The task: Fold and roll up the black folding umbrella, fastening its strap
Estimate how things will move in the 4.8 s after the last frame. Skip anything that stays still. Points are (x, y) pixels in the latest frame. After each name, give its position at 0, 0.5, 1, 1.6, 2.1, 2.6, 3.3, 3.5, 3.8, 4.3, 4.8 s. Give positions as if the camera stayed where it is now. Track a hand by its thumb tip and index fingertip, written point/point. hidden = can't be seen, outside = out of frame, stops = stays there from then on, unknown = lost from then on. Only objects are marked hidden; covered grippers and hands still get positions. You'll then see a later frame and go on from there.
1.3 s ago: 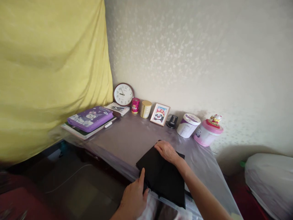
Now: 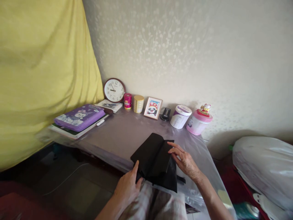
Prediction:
left hand: (140, 178)/(137, 161) (140, 178)/(138, 161) (140, 178)/(133, 157) (140, 178)/(144, 162) (140, 178)/(141, 161) stops
right hand: (174, 153)/(169, 154) (151, 140)/(148, 141) (146, 142)/(144, 143) (147, 145)/(145, 145) (158, 135)/(155, 133) (152, 139)/(150, 138) (171, 139)/(169, 138) (181, 149)/(179, 151) (176, 157)/(174, 161) (173, 151)/(174, 158) (159, 140)/(158, 143)

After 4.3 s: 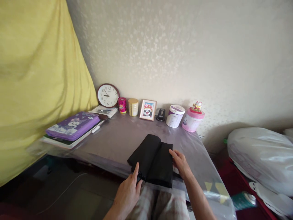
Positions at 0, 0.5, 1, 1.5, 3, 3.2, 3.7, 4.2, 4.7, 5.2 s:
right hand: (169, 150)/(171, 157) (155, 141)/(155, 144) (145, 152)/(142, 150) (148, 141)/(145, 142) (154, 136)/(152, 139) (154, 135)/(154, 141) (159, 133)/(156, 136) (150, 144)/(147, 140) (167, 138)/(165, 139) (170, 156)/(168, 158)

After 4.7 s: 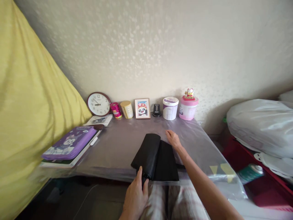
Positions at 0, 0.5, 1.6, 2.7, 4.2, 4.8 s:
left hand: (145, 180)/(141, 168) (144, 179)/(140, 168) (145, 180)/(141, 168) (144, 180)/(141, 164) (144, 179)/(141, 164) (143, 173)/(139, 161)
right hand: (166, 132)/(164, 133) (172, 149)/(170, 151) (154, 141)/(155, 137) (151, 148)/(146, 145) (169, 142)/(168, 142) (160, 157)/(157, 155)

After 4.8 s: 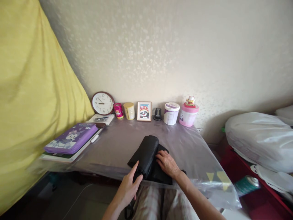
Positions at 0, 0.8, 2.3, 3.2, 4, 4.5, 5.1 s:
left hand: (141, 173)/(138, 161) (143, 176)/(139, 163) (142, 180)/(135, 162) (143, 180)/(141, 164) (143, 179)/(141, 164) (144, 177)/(140, 163) (144, 176)/(141, 163)
right hand: (158, 159)/(155, 158) (169, 151)/(168, 151) (152, 149)/(151, 144) (152, 151)/(148, 147) (170, 148)/(168, 149) (163, 147)/(163, 149) (158, 142)/(160, 138)

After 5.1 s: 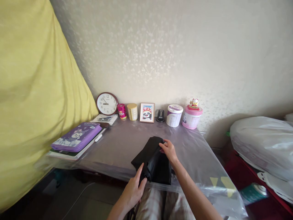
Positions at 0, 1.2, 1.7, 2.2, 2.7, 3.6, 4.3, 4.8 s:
left hand: (146, 177)/(143, 164) (145, 178)/(144, 164) (146, 178)/(144, 164) (146, 178)/(144, 164) (146, 176)/(143, 164) (143, 170)/(139, 162) (144, 173)/(141, 163) (145, 175)/(143, 164)
right hand: (160, 143)/(162, 140) (154, 159)/(149, 155) (156, 146)/(152, 142) (163, 140)/(161, 137) (172, 151)/(169, 153) (156, 176)/(153, 176) (168, 151)/(167, 152) (160, 144)/(163, 141)

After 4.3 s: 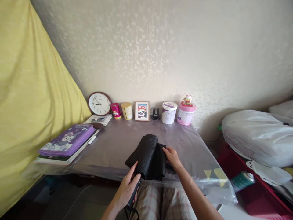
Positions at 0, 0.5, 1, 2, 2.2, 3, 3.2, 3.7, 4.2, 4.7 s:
left hand: (140, 172)/(137, 162) (141, 174)/(139, 163) (142, 176)/(134, 162) (141, 176)/(141, 163) (142, 176)/(141, 163) (140, 174)/(137, 163) (140, 174)/(136, 163) (139, 174)/(135, 164) (142, 177)/(135, 163) (142, 179)/(135, 164)
right hand: (163, 148)/(163, 149) (156, 142)/(158, 138) (149, 150)/(149, 144) (147, 161)/(142, 159) (148, 154)/(144, 150) (167, 148)/(164, 148) (165, 148)/(163, 148) (160, 149)/(160, 151) (156, 143)/(156, 143) (152, 146)/(150, 143)

